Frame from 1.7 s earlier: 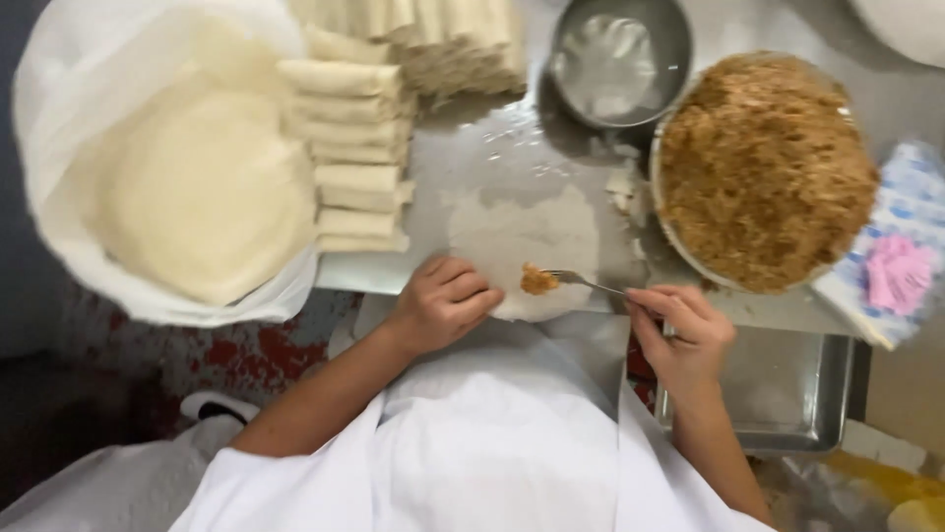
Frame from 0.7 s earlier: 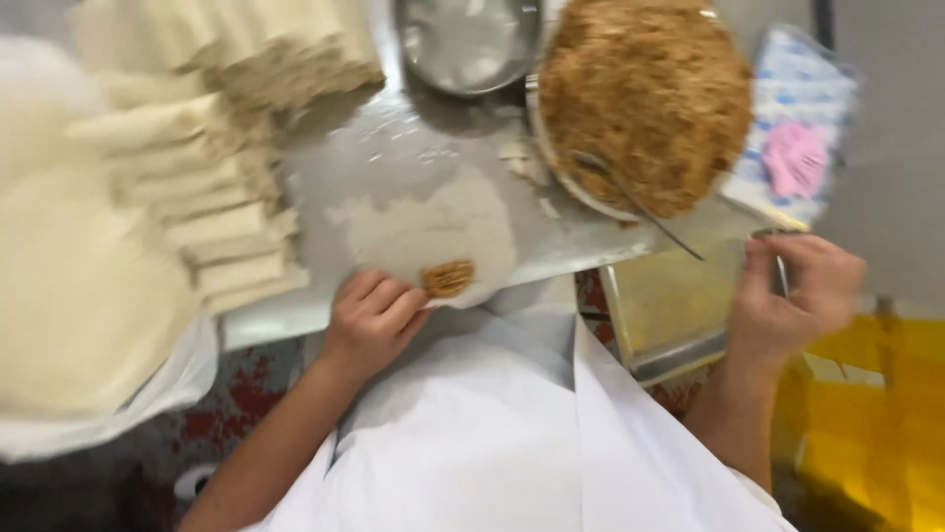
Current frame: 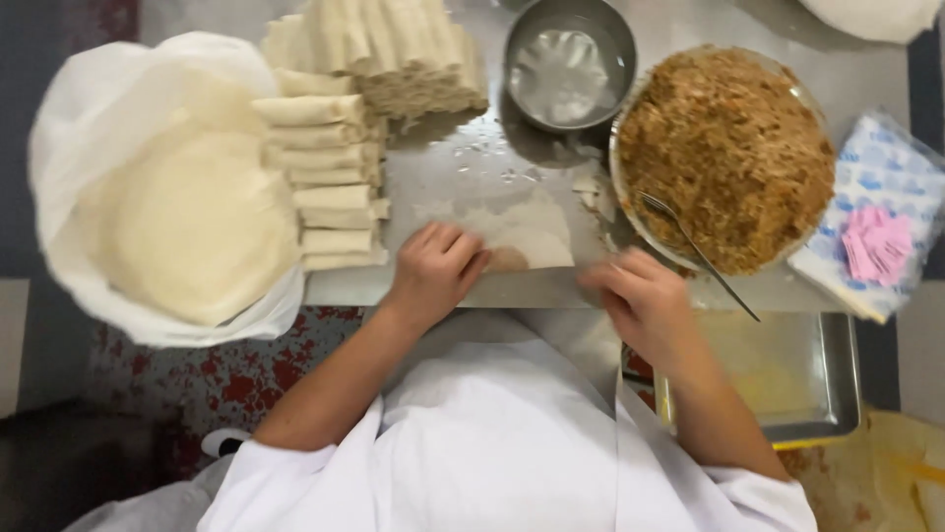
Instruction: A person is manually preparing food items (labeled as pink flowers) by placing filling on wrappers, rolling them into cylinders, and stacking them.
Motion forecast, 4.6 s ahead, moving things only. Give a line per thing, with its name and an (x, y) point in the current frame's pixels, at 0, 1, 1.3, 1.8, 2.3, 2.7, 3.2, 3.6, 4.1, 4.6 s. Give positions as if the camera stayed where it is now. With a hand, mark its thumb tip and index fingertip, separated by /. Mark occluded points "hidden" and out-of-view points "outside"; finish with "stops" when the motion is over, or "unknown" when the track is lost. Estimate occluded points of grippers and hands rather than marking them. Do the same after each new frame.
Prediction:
spring roll wrapper with filling: (517, 239) (502, 250) (506, 245) (477, 239) (504, 232) (505, 224) (499, 215) (499, 199) (490, 227) (418, 251)
left hand: (487, 249)/(477, 248) (468, 262)/(451, 268) (472, 258)/(454, 260) (444, 271)/(451, 265) (490, 270)/(504, 252) (493, 222)/(492, 214) (485, 210)/(489, 188) (485, 197)/(485, 182) (482, 240)/(478, 206) (441, 252)/(444, 238)
right hand: (595, 279)/(580, 283) (544, 261)/(548, 250) (555, 266)/(543, 259) (513, 266)/(495, 258) (525, 263)/(513, 252) (516, 240)/(510, 231) (512, 221)/(515, 207) (516, 200)/(515, 190) (511, 223)/(503, 209) (450, 271)/(427, 255)

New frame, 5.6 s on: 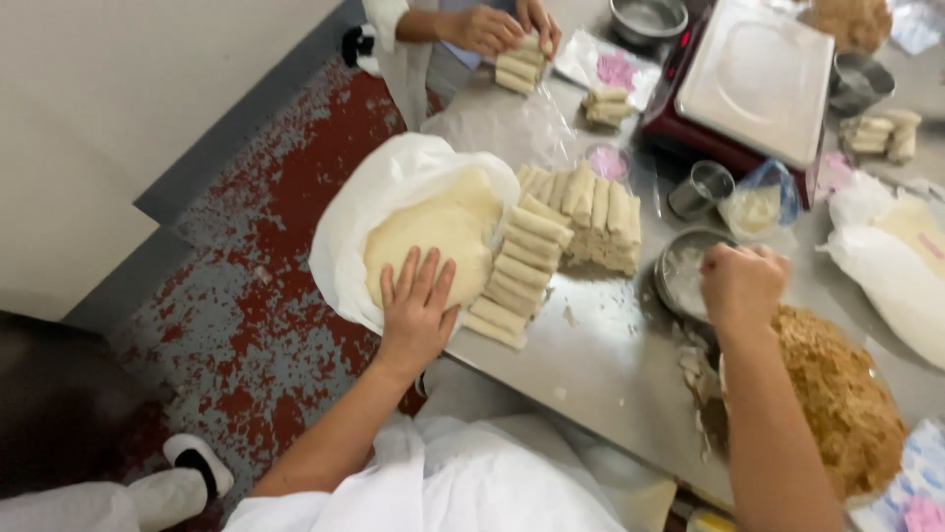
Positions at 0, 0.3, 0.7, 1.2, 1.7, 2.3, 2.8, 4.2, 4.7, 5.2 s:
white plastic bag of wrappers: (413, 229) (413, 229) (413, 229) (432, 219) (433, 222) (438, 235) (377, 263) (375, 245) stops
blue-printed plastic packet with pink labels: (916, 480) (916, 480) (916, 480) (916, 480) (916, 480) (916, 480) (916, 480) outside outside outside
left hand: (456, 303)/(453, 264) (462, 295)/(451, 263) (425, 278)/(425, 249) (387, 277)/(344, 230) (387, 276)/(375, 240) (440, 295)/(438, 266) (382, 329)/(339, 300) (606, 384)/(609, 385) stops
right hand: (724, 271)/(704, 273) (684, 247)/(671, 252) (401, 189)/(412, 199) (405, 214)/(423, 213) (407, 271)/(398, 251) (436, 323)/(417, 302) (662, 452)/(642, 449) outside outside outside

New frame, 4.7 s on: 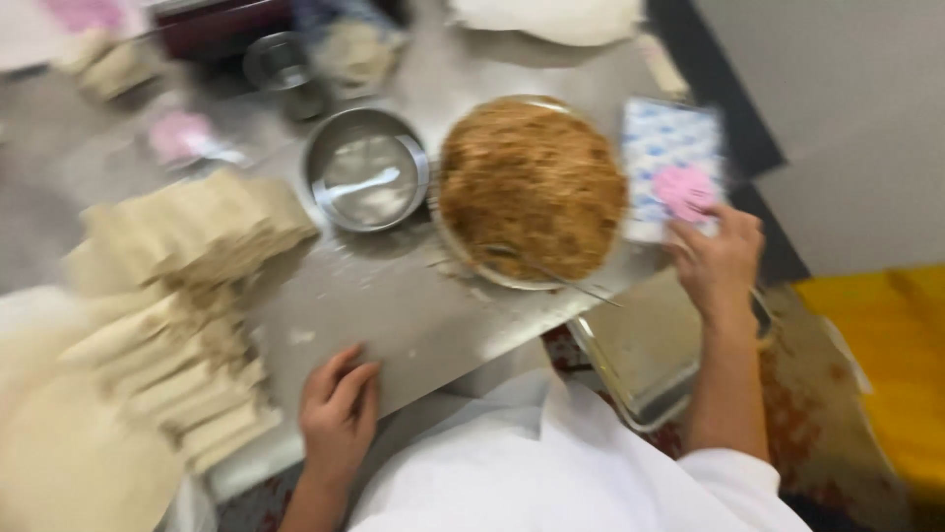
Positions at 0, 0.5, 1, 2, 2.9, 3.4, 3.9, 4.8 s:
white plastic bag of wrappers: (74, 436) (74, 436) (74, 436) (74, 436) (74, 436) (74, 436) (114, 409) (56, 446)
blue-printed plastic packet with pink labels: (673, 170) (674, 166) (675, 165) (677, 163) (653, 190) stops
flat whitish stack of plastic bags: hidden hidden hidden hidden (669, 262) (688, 277) (616, 285) (119, 367)
left hand: (368, 376)/(375, 367) (368, 370)/(377, 362) (368, 370)/(377, 362) (368, 366)/(378, 358) (368, 367)/(378, 360) (366, 381)/(367, 361) (8, 413)/outside (103, 471)/(94, 451)
right hand: (670, 247)/(671, 225) (671, 231)/(672, 219) (670, 230)/(668, 218) (659, 233)/(666, 214) (656, 286)/(675, 265) (732, 289)/(720, 289) (636, 170)/(613, 164) (72, 337)/(64, 327)

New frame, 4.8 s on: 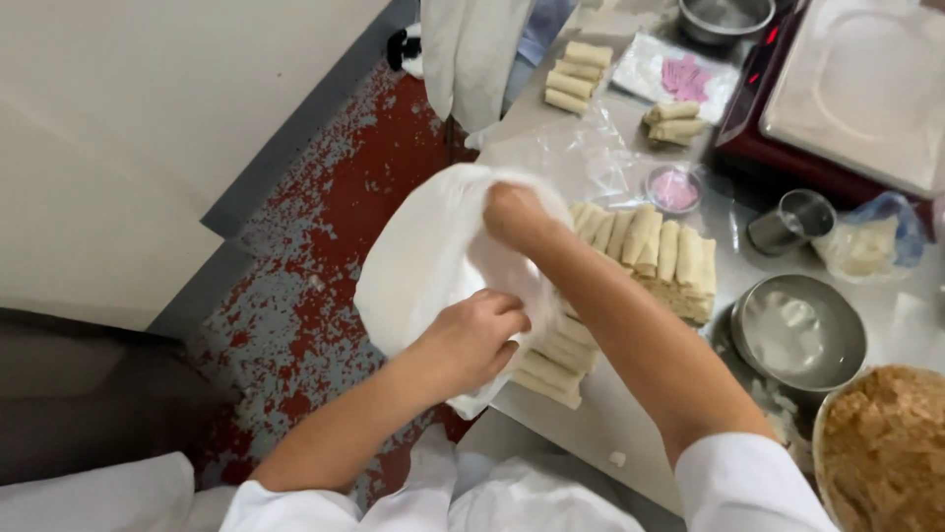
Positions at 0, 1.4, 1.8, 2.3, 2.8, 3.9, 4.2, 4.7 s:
white plastic bag of wrappers: (450, 281) (464, 263) stops
flat whitish stack of plastic bags: (509, 273) (489, 265) stops
clear plastic bag: hidden (571, 307) (680, 425) (765, 466) (763, 504) (760, 491) (752, 480) outside
left hand: (509, 340)/(519, 326) (513, 305)/(502, 294) (625, 411)/(591, 400) (641, 415)/(637, 416) (668, 452)/(663, 442) (701, 500)/(720, 497) (699, 462)/(733, 444) (666, 428)/(652, 425)
right hand: (485, 226)/(489, 217) outside (626, 410)/(632, 385) (658, 443)/(659, 428) (655, 435)/(655, 425) (696, 382)/(656, 371) (723, 419)/(712, 375) (790, 486)/(732, 428)

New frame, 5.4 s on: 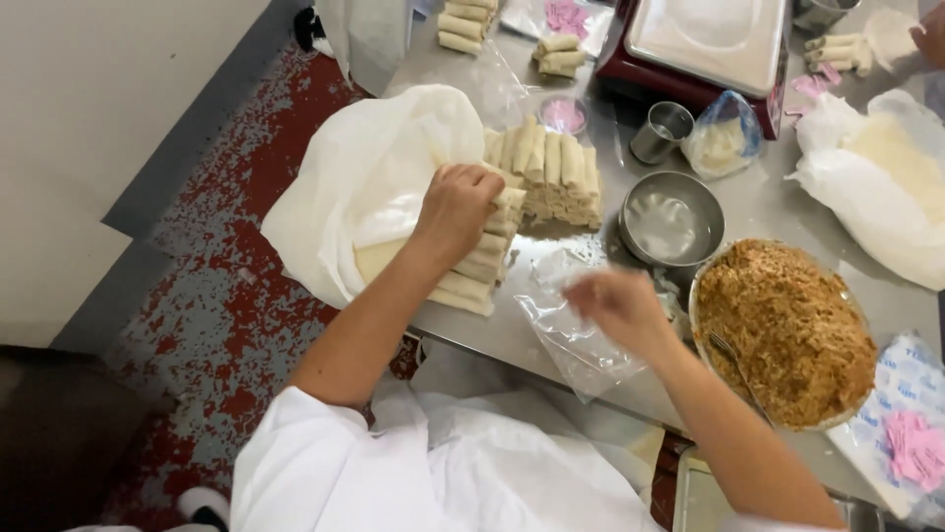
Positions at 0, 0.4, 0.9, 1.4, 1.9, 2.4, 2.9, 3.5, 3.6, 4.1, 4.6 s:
bunch of spring rolls: (480, 185) (422, 224) (453, 209) (423, 221) (448, 230) (458, 227) (413, 249) (451, 250) (450, 249) (407, 251) (443, 255)
left hand: (493, 207)/(497, 193) (423, 199)/(423, 192) (447, 210)/(442, 186) (430, 222)/(421, 199) (442, 230)/(437, 213) (462, 228)/(454, 218) (436, 236)/(426, 211) (475, 252)/(461, 222) (475, 258)/(462, 232) (436, 242)/(421, 219) (457, 258)/(448, 235)
right hand: (581, 306)/(567, 301) (483, 215)/(481, 205) (462, 215)/(474, 189) (488, 232)/(483, 223) (471, 237)/(481, 204) (447, 262)/(475, 204) (489, 222)/(483, 212) (479, 245)/(485, 216) (473, 250)/(480, 222) (478, 256)/(476, 243) (472, 245)/(487, 219)

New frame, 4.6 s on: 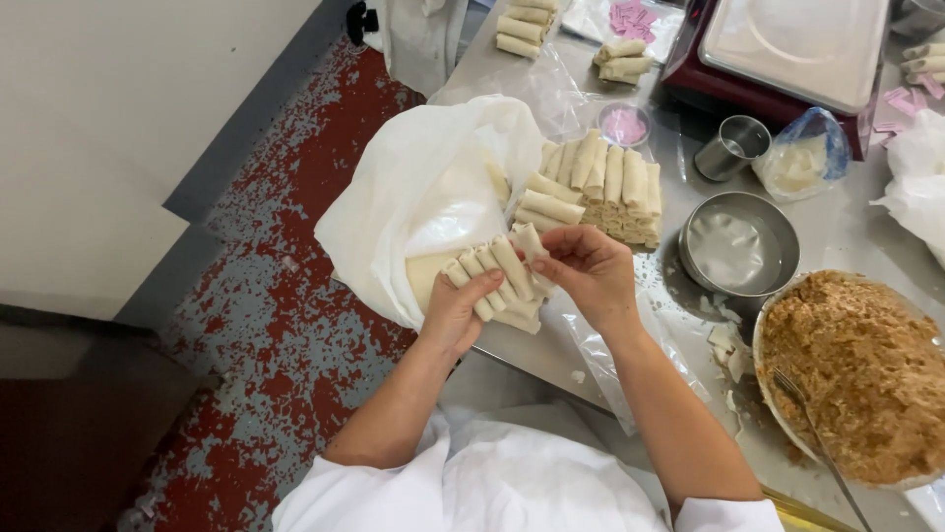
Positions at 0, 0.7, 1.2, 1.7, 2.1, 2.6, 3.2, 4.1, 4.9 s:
clear plastic bag: (620, 355) (620, 355) (620, 355) (620, 355) (663, 351) (667, 344) (664, 344) (643, 387) (726, 309)
bunch of spring rolls: (495, 273) (468, 259) (510, 252) (577, 287) (783, 415) (660, 446) (674, 415) (671, 400) (675, 303)
left hand: (509, 276)/(500, 252) (489, 259)/(471, 237) (518, 260)/(507, 236) (567, 264)/(573, 266) (664, 442)/(634, 401) (631, 413)/(607, 413) (627, 410)/(608, 416) (693, 437)/(683, 424) (721, 380)/(722, 382)
right hand: (527, 265)/(543, 239) (554, 224)/(558, 201) (556, 241)/(568, 217) (572, 341)/(632, 265) (760, 457)/(844, 415) (658, 485)/(682, 410) (670, 444)/(712, 402) (662, 444)/(695, 381) (821, 363)/(878, 371)

